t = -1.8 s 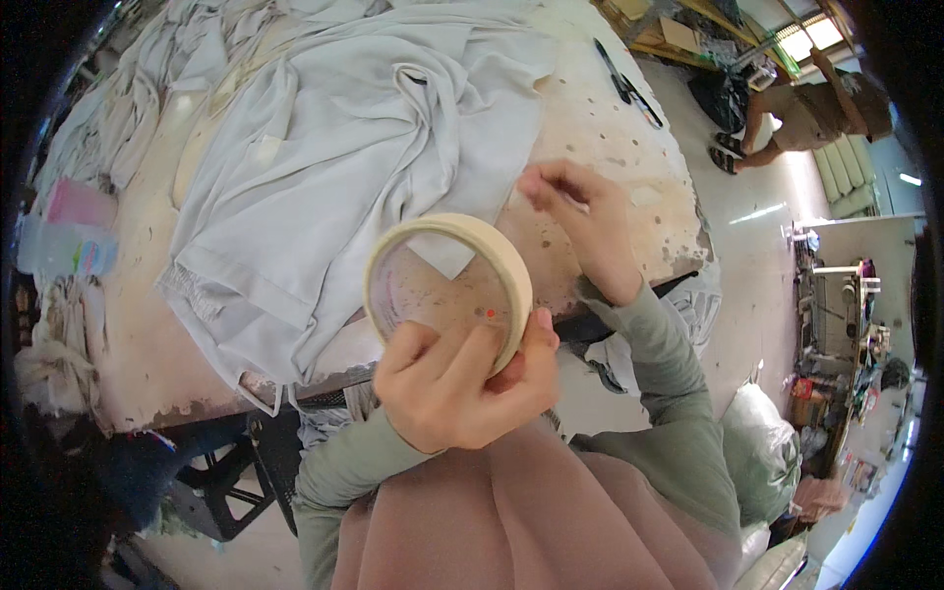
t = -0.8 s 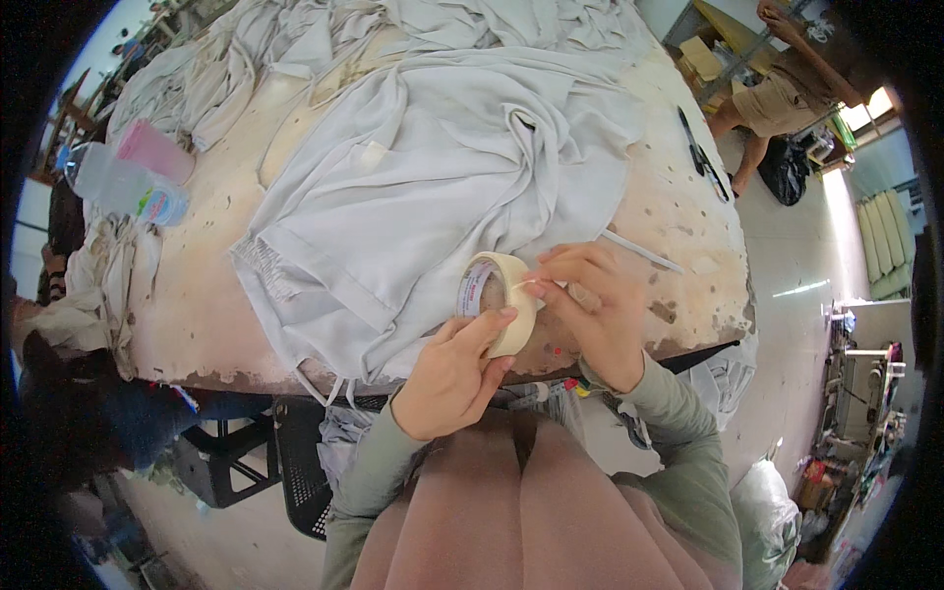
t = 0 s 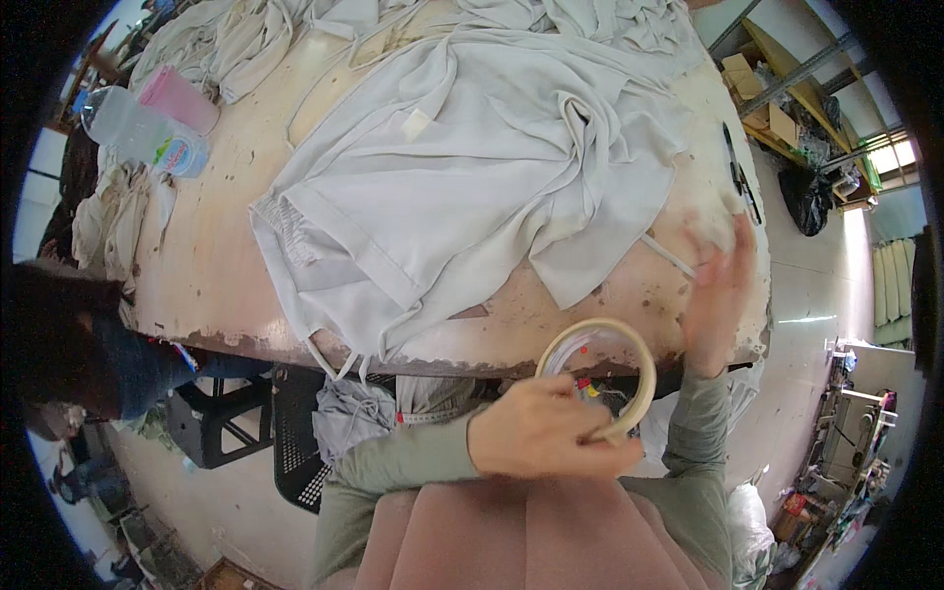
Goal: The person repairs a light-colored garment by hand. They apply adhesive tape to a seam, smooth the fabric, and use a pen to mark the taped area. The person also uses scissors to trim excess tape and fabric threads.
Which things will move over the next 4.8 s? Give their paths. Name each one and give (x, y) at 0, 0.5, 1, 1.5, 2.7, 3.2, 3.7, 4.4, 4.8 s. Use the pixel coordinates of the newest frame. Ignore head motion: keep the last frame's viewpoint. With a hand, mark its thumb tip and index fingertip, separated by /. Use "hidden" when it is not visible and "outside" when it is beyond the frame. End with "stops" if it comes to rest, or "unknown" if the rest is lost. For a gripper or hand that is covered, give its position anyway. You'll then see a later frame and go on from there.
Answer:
roll of cream masking tape: (596, 378) (735, 202) (736, 214) stops
strip of cream masking tape: (732, 206) (767, 178) (459, 235) (435, 249) hidden hidden hidden (498, 260) (498, 260)
light gray garment with elastic band: (472, 184) (477, 202) (474, 206) (496, 212) stops
black pen: (732, 156) (732, 156) (732, 156) (732, 156) (732, 156) (732, 156) (718, 132) (762, 121) (514, 208)
left hand: (598, 445)/(627, 454) (517, 374)/(506, 286) (460, 319)/(443, 274) (459, 325)/(434, 263) (439, 251)/(449, 204) (452, 256)/(459, 207) (510, 277)/(511, 225) (485, 300)/(480, 245) (500, 335)/(503, 285)
right hand: (721, 241)/(723, 203) (726, 208)/(766, 179) (478, 255)/(468, 218) (442, 270)/(432, 227) (636, 415)/(638, 399) (678, 388)/(674, 378) (720, 113)/(728, 119) (749, 129)/(722, 94) (466, 209)/(454, 208)

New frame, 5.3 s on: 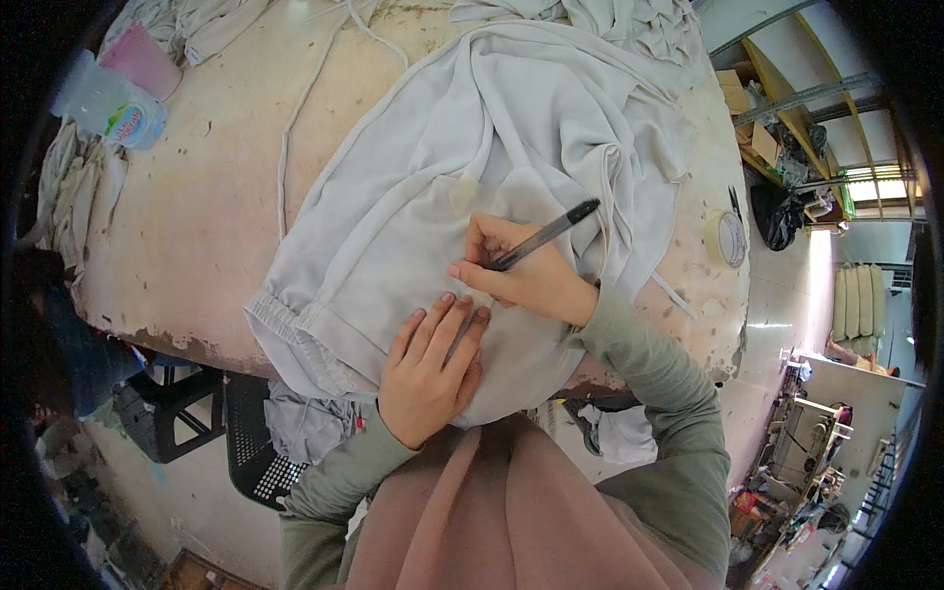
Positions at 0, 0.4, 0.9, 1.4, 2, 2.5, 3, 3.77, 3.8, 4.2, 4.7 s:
black pen: (537, 240) (519, 253) (523, 240) (521, 237) (518, 235) (521, 230) (522, 225) (514, 216) (513, 215) (523, 202) (520, 201)
right hand: (450, 275)/(483, 273) (456, 279)/(482, 275) (458, 269)/(486, 270) (457, 268)/(480, 265) (457, 263)/(478, 262) (464, 251)/(487, 256) (466, 246)/(492, 253) (460, 246)/(486, 248) (459, 246)/(482, 247) (464, 233)/(487, 238) (464, 225)/(493, 235)

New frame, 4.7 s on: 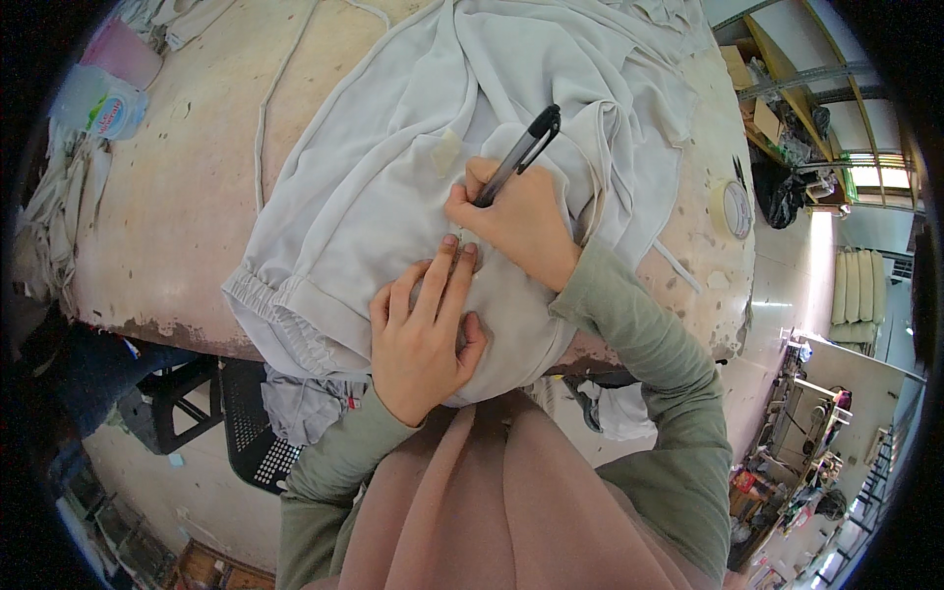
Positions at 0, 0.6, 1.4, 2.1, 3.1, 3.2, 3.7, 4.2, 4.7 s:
black pen: (512, 164) (516, 160) (519, 150) (510, 216) (514, 200) (508, 200) (515, 197) (516, 194) (530, 157)
left hand: (462, 322)/(466, 251) (463, 324)/(469, 251) (462, 324)/(469, 256) (454, 333)/(470, 278) (458, 332)/(472, 273) stops
right hand: (452, 190)/(483, 200) (457, 183)/(481, 191) (466, 171)/(485, 187) (449, 244)/(473, 238) (450, 232)/(474, 230) (450, 232)/(474, 230) (455, 226)/(476, 227) (454, 225)/(474, 223) (462, 206)/(490, 214)

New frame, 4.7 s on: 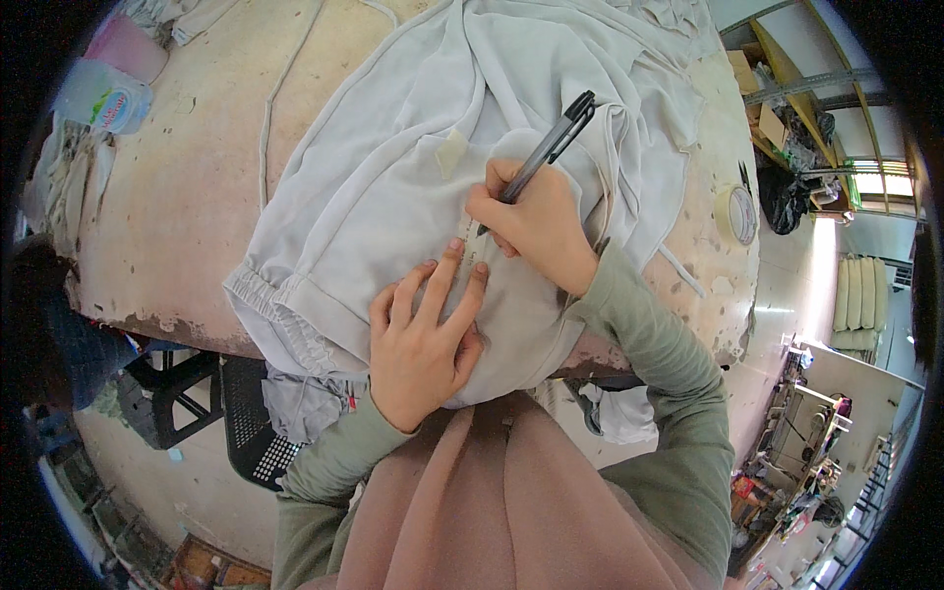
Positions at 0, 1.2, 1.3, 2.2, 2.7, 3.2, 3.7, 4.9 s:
light gray garment with elastic band: (459, 192) (459, 192) (459, 192) (459, 192) (459, 192) (478, 179) (512, 179) (743, 399)
black pen: (537, 159) (529, 178) (529, 176) (532, 171) (640, 133) (795, 233) (752, 236) (730, 219)
left hand: (461, 331)/(479, 269) (464, 329)/(480, 255) (465, 329)/(482, 254) (464, 329)/(484, 253) (470, 326)/(457, 245) (198, 339)/(185, 289) (459, 103)/(453, 45) (578, 407)/(625, 374)
right hand: (468, 207)/(496, 215) (466, 199)/(497, 210) (465, 199)/(497, 210) (471, 194)/(495, 198) (582, 110)/(574, 117) (826, 233)/(801, 229) (761, 237)/(751, 222) (753, 399)/(774, 390)

